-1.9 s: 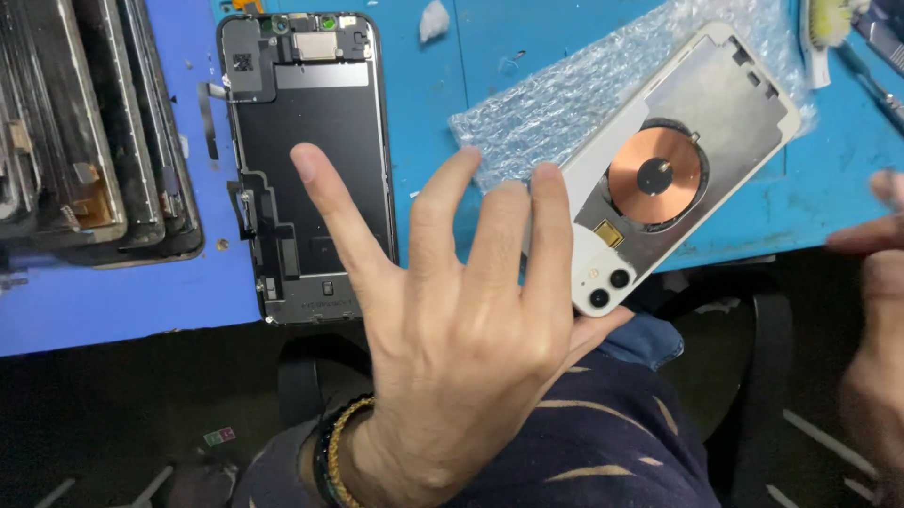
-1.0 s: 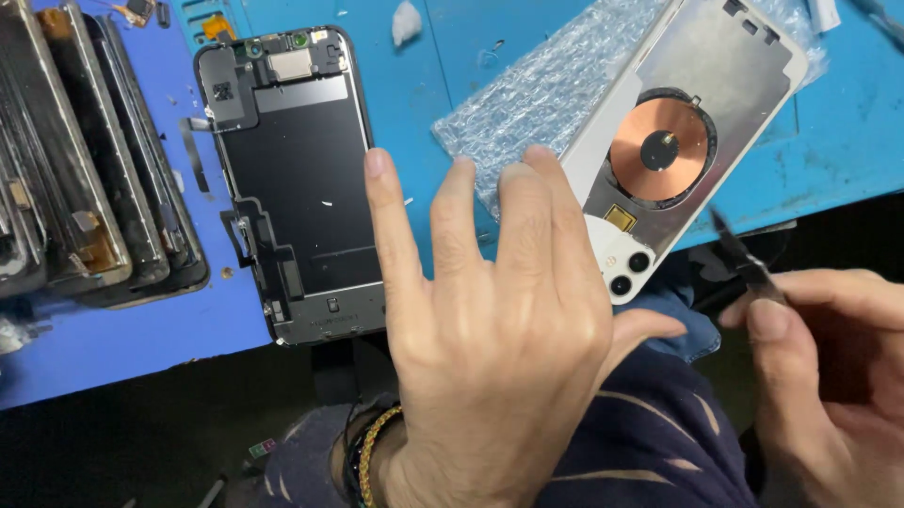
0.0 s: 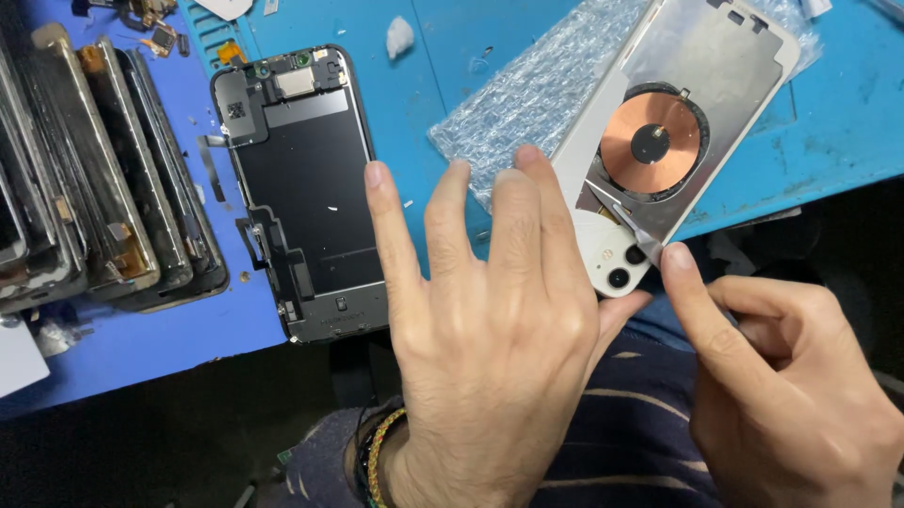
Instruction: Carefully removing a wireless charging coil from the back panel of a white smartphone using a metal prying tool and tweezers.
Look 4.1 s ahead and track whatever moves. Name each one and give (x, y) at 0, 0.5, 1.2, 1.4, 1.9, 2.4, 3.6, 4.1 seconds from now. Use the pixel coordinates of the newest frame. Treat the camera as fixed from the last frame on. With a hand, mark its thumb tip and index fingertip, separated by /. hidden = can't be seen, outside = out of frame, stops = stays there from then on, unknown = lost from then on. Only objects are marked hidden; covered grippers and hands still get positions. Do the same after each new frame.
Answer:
metal scalpel with wide flat handle: (647, 243) (645, 236) (643, 236) (641, 234) (633, 226) (628, 216) stops
left hand: (632, 311)/(516, 150) (627, 303)/(522, 152) (639, 284)/(518, 157) (626, 282)/(511, 173) (626, 290)/(515, 175) (622, 279)/(516, 163) (621, 266)/(509, 162) (614, 299)/(511, 175)
right hand: (723, 326)/(671, 267) (715, 321)/(666, 261) (725, 319)/(664, 252) (730, 311)/(665, 247) (709, 299)/(653, 234) (710, 290)/(648, 222) (693, 286)/(632, 221) (703, 289)/(635, 222)

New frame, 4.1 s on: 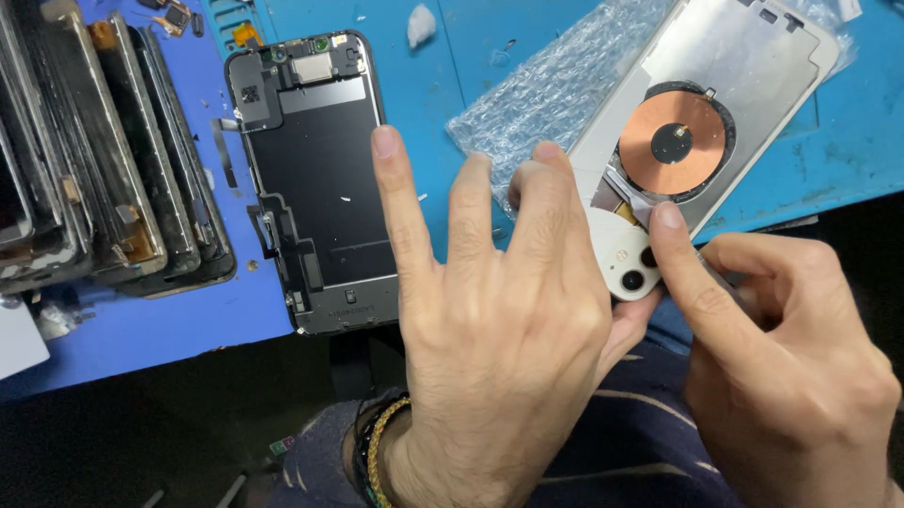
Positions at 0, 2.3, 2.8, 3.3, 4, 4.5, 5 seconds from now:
white smartphone with copper charging coil: (671, 144) (681, 180) (697, 207) (700, 203) (699, 249) (703, 215) (694, 205)
metal scalpel with wide flat handle: (643, 209) outside outside outside outside hidden hidden
slim metal scalpel: outside outside outside outside outside outside (851, 134)
bubble wrap sheet: (557, 90) (557, 90) (682, 78) (700, 80) (717, 132) (731, 108) (731, 108)
left hand: (637, 298)/(536, 166) (638, 344)/(551, 164) (613, 315)/(564, 147) (586, 300)/(575, 144) (605, 331)/(561, 177) (639, 287)/(590, 153) (550, 199)/(541, 184)

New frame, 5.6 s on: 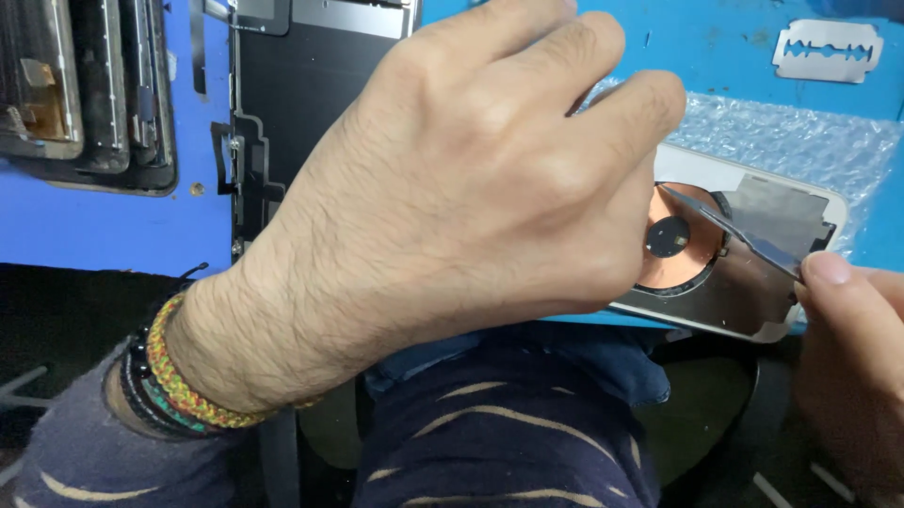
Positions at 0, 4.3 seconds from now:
left hand: (538, 222)/(506, 185) (518, 228)/(497, 205)
right hand: (827, 272)/(783, 318) (816, 267)/(795, 271)

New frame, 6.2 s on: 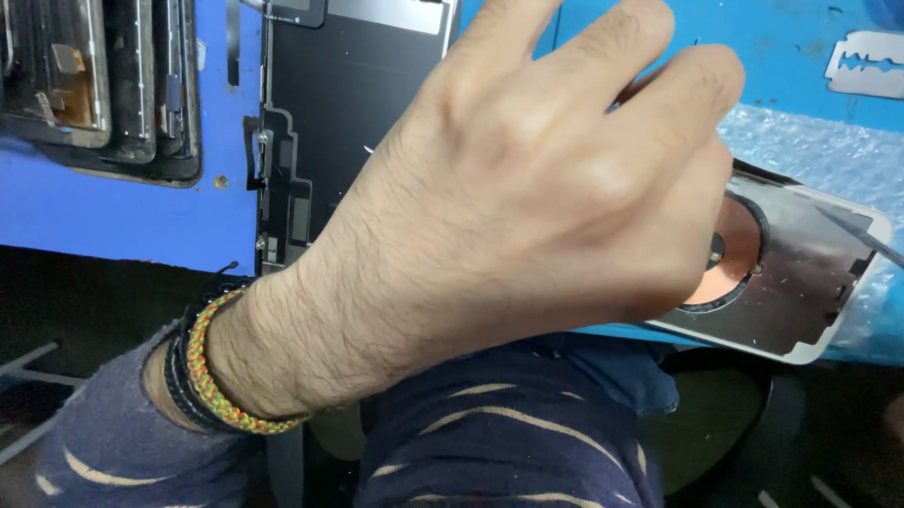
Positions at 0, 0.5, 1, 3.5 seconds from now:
white smartphone with copper charging coil: (720, 251) (740, 266) (693, 261) (356, 83)
slim metal scalpel: hidden hidden (853, 173) (877, 468)
left hand: (609, 208)/(548, 167) (584, 199)/(534, 164) (605, 222)/(561, 179) unknown

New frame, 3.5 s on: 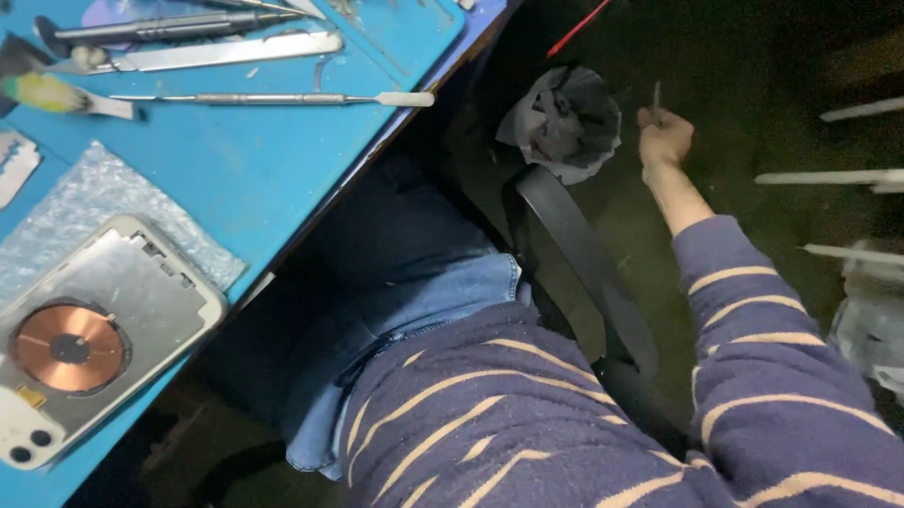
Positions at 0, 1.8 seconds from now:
white smartphone with copper charging coil: (68, 347) (377, 234)
slim metal scalpel: (657, 107) outside

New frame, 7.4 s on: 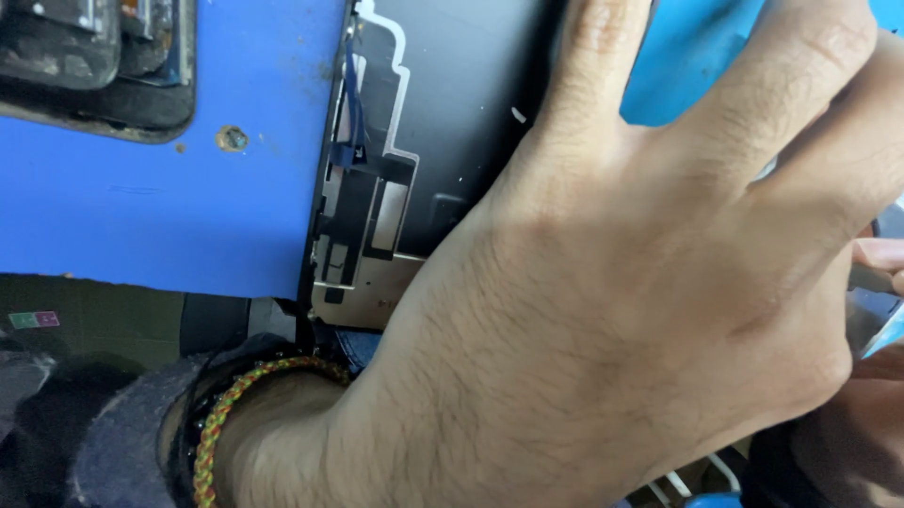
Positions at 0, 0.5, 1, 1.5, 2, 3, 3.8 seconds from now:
white smartphone with copper charging coil: hidden hidden (832, 307) (780, 317) (786, 335) (782, 326) (795, 307)
metal spatula prying tool: hidden hidden (858, 304) (812, 281) (804, 294) (838, 288) (809, 281)

